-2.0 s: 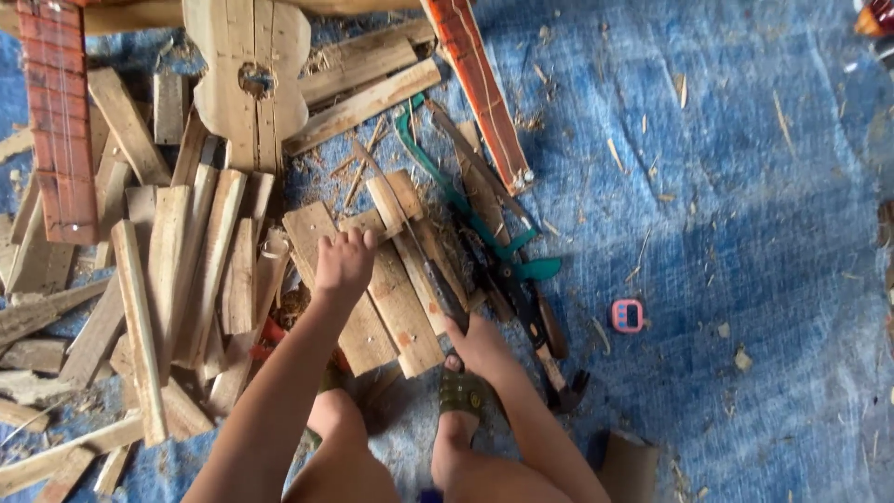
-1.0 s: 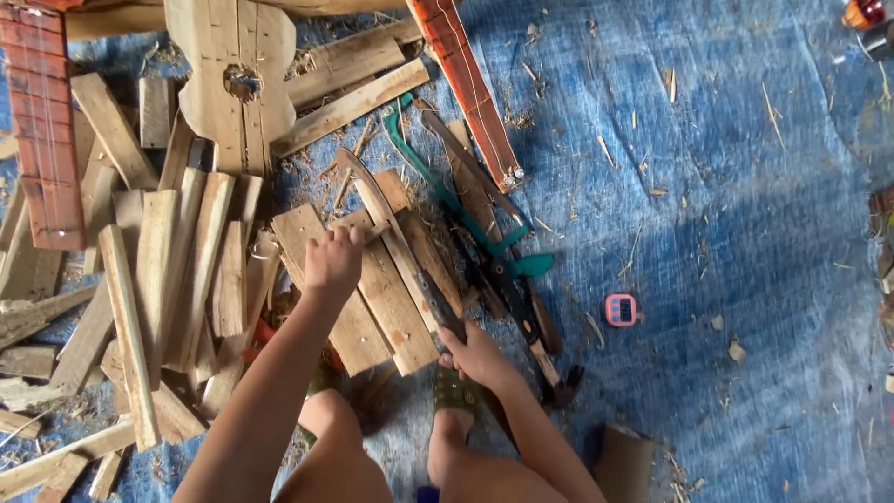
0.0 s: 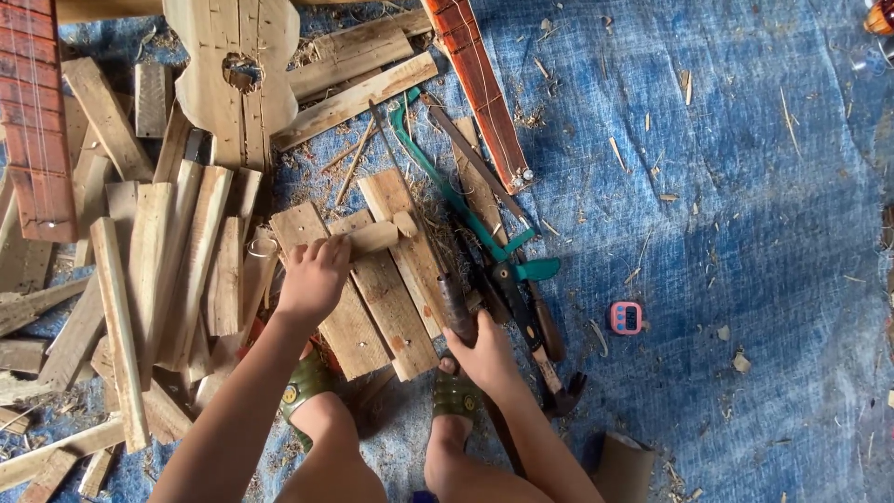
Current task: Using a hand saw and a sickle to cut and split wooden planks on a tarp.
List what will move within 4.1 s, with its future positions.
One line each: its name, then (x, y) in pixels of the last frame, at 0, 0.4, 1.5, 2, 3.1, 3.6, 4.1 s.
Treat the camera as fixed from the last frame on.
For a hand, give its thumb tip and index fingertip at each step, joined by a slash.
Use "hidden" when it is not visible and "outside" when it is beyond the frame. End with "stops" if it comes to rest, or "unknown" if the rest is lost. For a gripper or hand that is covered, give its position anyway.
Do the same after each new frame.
curved sickle with dark handle: (430, 245) (422, 251) (415, 265) stops
left hand: (351, 269)/(348, 242) (349, 268)/(339, 255) (349, 268)/(343, 256) (346, 269)/(345, 260) (358, 257)/(340, 253) stops
right hand: (447, 335)/(466, 328) (439, 328)/(444, 337) (439, 329)/(446, 345) (435, 334)/(442, 349) (434, 345)/(446, 342) (446, 342)/(456, 331) (436, 346)/(447, 340)

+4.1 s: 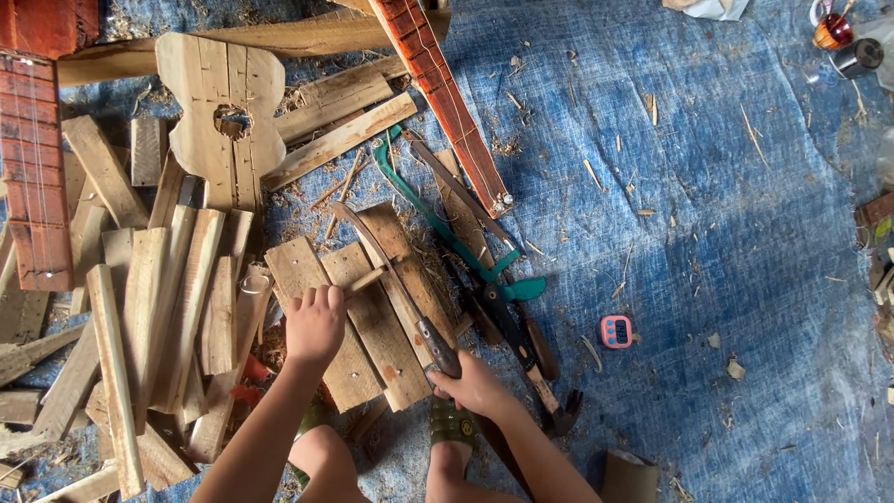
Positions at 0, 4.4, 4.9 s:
right hand: (430, 380)/(441, 373) (878, 414)/(856, 381) outside/(884, 199)

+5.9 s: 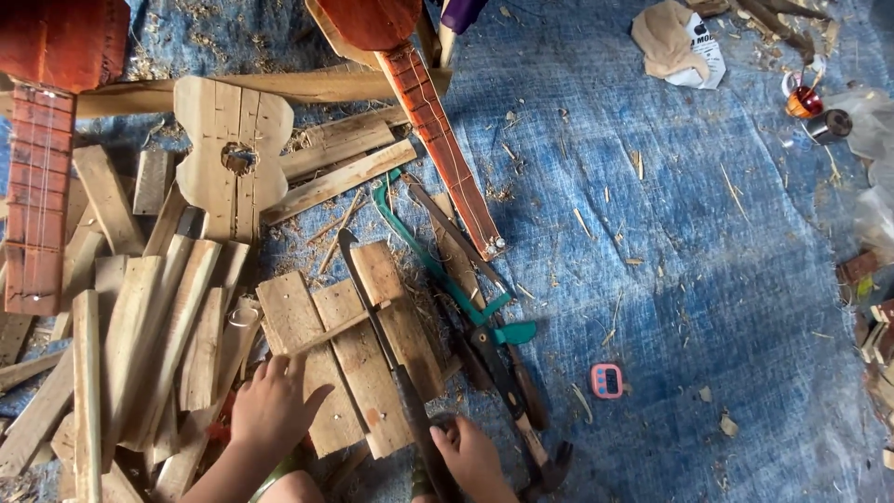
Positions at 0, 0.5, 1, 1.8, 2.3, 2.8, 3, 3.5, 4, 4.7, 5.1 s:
curved sickle with dark handle: (387, 349) (376, 358) (412, 343) (425, 344) (426, 341) (436, 303) (415, 332) (411, 324) (412, 312) (407, 321) (444, 247)
short notched wooden slat: (332, 333) (329, 314) (326, 315) (366, 321) (369, 321) (370, 318) (367, 315) (362, 310) (363, 306) stops
left hand: (330, 388)/(296, 351) (331, 327)/(306, 284) (322, 334)/(305, 288) (361, 332)/(344, 327) (366, 332)/(346, 327) (369, 328)/(347, 325) (370, 326)/(348, 322) (359, 323)/(345, 309) (361, 314)/(347, 308) stops
right hand: (436, 432)/(449, 443) (415, 457)/(429, 445) (425, 457)/(427, 446) (435, 420)/(438, 419) (437, 408)/(439, 416) (454, 388)/(449, 404) (435, 389)/(441, 411) (432, 386)/(439, 412) (428, 383)/(437, 396) (424, 387)/(433, 405) (447, 366)/(452, 365)

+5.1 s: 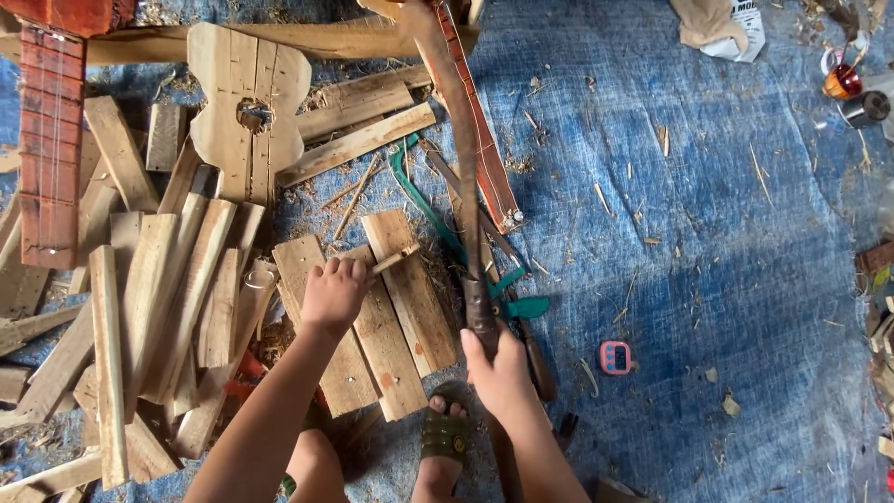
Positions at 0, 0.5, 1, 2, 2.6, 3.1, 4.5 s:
curved sickle with dark handle: (469, 217) (419, 289) (442, 254) (423, 301) (512, 225) (422, 288) (413, 294)
right hand: (461, 339)/(466, 337) (433, 358)/(443, 375) (448, 344)/(456, 346) (445, 372)/(452, 389) (481, 357)/(481, 352) (441, 370)/(450, 382) (430, 361)/(434, 381)

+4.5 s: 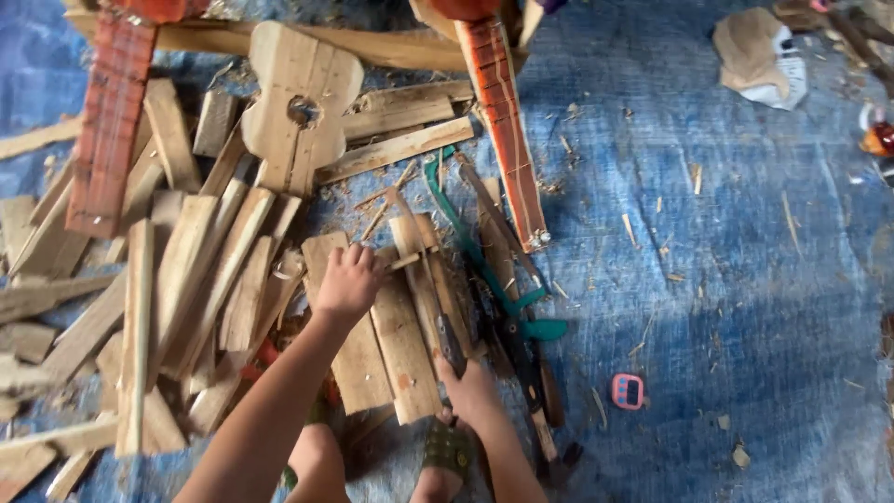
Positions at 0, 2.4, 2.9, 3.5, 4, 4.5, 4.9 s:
curved sickle with dark handle: (433, 291) hidden hidden (463, 308) (431, 322) (433, 328) (429, 333)
short notched wooden slat: (390, 267) (307, 303) stops
thin wooden slat with slanted tip: hidden (76, 352) (110, 352) (157, 334) (404, 302) (395, 305) (392, 303)
left hand: (388, 278)/(379, 255) (90, 382)/(67, 391) (113, 400)/(75, 398) (93, 389)/(91, 390) (377, 331)/(366, 333) (372, 332)/(358, 336) (369, 327)/(354, 337)

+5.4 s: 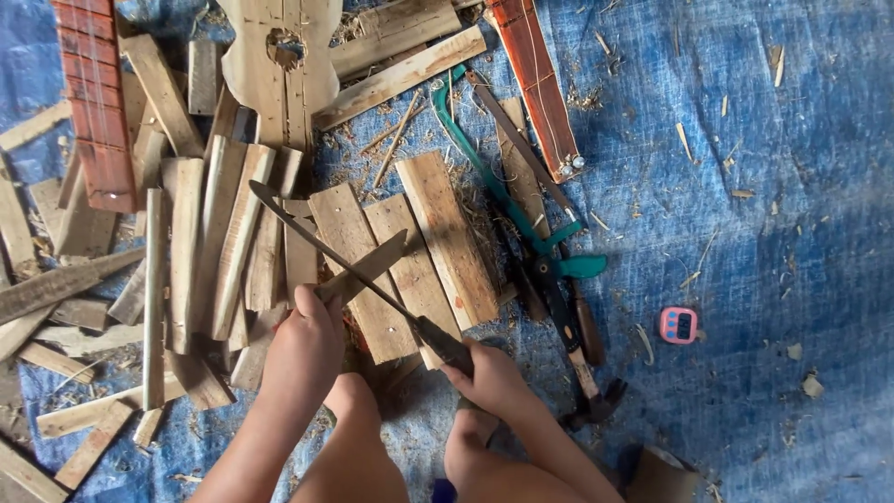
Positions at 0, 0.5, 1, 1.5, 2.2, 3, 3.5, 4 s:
curved sickle with dark handle: (384, 296) (418, 290) (407, 297) (397, 287) (435, 287) (427, 295) (437, 290) (433, 301)
thin wooden slat with slanted tip: (363, 271) (360, 278) (357, 274) (363, 269) (363, 269) (365, 276) (364, 278) (375, 286)
left hand: (331, 306)/(314, 312) (335, 309)/(320, 312) (331, 305)/(318, 317) (330, 297)/(313, 302) (335, 297)/(322, 307) (338, 306)/(322, 313) (340, 309)/(319, 320) (332, 332)/(340, 305)
right hand: (448, 370)/(459, 363) (460, 365)/(475, 363) (445, 371)/(454, 371) (456, 373)/(467, 368) (470, 361)/(486, 369) (467, 368)/(475, 364) (468, 357)/(480, 359) (490, 382)/(499, 375)

